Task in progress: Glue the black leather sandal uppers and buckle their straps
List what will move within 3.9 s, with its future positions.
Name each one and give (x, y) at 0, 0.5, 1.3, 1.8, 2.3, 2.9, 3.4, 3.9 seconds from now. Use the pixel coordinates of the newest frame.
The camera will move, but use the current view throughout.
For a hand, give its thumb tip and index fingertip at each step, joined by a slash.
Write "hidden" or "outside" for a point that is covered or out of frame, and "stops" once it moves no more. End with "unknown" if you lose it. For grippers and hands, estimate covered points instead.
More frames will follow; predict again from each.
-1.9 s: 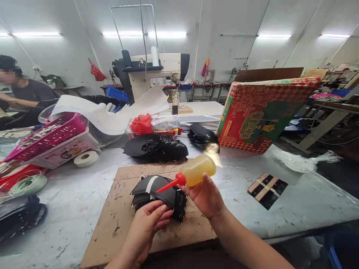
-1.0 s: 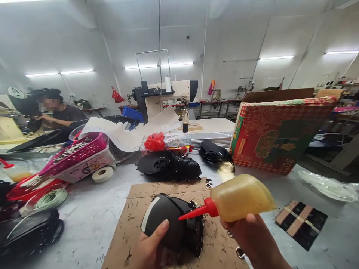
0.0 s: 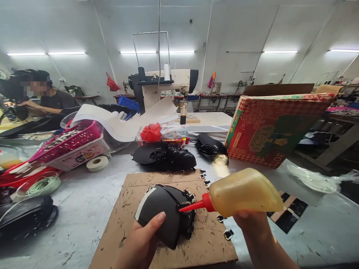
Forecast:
yellow glue bottle with red nozzle: (242, 194) (239, 190) (240, 192) (242, 200) (246, 209) (240, 226) (274, 196) hidden
black leather sandal upper: (160, 214) (162, 216) (159, 212) (158, 210) (158, 210) (151, 199) (157, 193) (165, 233)
left hand: (165, 209)/(165, 199) (168, 212)/(166, 199) (166, 207)/(163, 196) (164, 202)/(164, 196) (164, 203)/(164, 202) (138, 189)/(157, 186) (151, 185)/(157, 181) (175, 208)/(172, 202)
right hand: (238, 210)/(235, 185) (234, 203)/(231, 185) (232, 202)/(231, 184) (229, 211)/(231, 198) (234, 224)/(231, 202) (240, 258)/(227, 217) (288, 214)/(276, 188) unknown

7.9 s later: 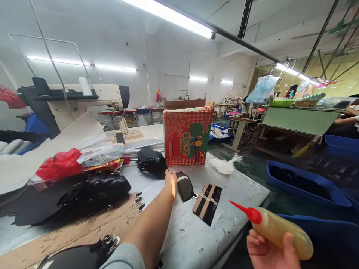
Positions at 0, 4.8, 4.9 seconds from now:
yellow glue bottle with red nozzle: (279, 231) (219, 263) (222, 256)
black leather sandal upper: (76, 259) outside outside
right hand: (287, 234)/(269, 222) outside/(197, 243) outside/(206, 229)

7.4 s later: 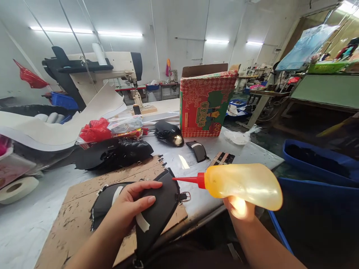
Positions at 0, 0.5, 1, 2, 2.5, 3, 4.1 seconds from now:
yellow glue bottle with red nozzle: (241, 185) (315, 171) (305, 173) (251, 168) (235, 162) (219, 188) (217, 191)
black leather sandal upper: (157, 209) (189, 165) (192, 147) stops
black leather sandal upper: (110, 202) (110, 202) hidden hidden hidden (117, 215) (134, 229)
left hand: (159, 197)/(159, 185) (191, 150)/(189, 144) (199, 134)/(197, 134) unknown
right hand: (223, 193)/(227, 181) (313, 169)/(305, 163) (309, 170)/(295, 168) (263, 167)/(242, 162) (249, 167)/(228, 159) (219, 196)/(210, 180) (213, 204)/(203, 191)

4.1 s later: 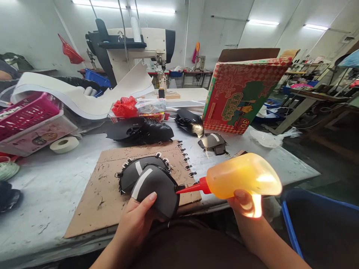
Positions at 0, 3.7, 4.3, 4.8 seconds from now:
yellow glue bottle with red nozzle: (242, 177) hidden hidden (340, 180)
black leather sandal upper: (155, 191) (162, 191) (167, 184) (211, 152)
left hand: (161, 192)/(157, 186) (167, 183)/(166, 165) (174, 175)/(171, 160) (211, 135)/(213, 136)

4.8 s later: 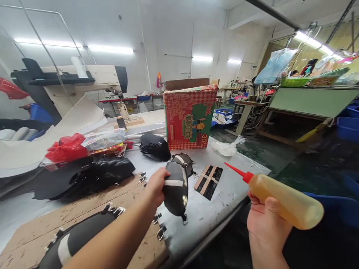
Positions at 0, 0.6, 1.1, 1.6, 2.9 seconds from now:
yellow glue bottle with red nozzle: (283, 201) (275, 204) (224, 203) (211, 229) (204, 236)
black leather sandal upper: (176, 188) (185, 176) stops
black leather sandal upper: (76, 239) (76, 239) (92, 239) outside outside
left hand: (171, 169)/(172, 170) (153, 155)/(150, 154) (87, 239)/(84, 223) outside/(124, 257) outside/(105, 247)
right hand: (269, 195)/(285, 186) (271, 205)/(269, 192) (220, 209)/(219, 192) (215, 253)/(197, 208) (198, 261)/(189, 232)

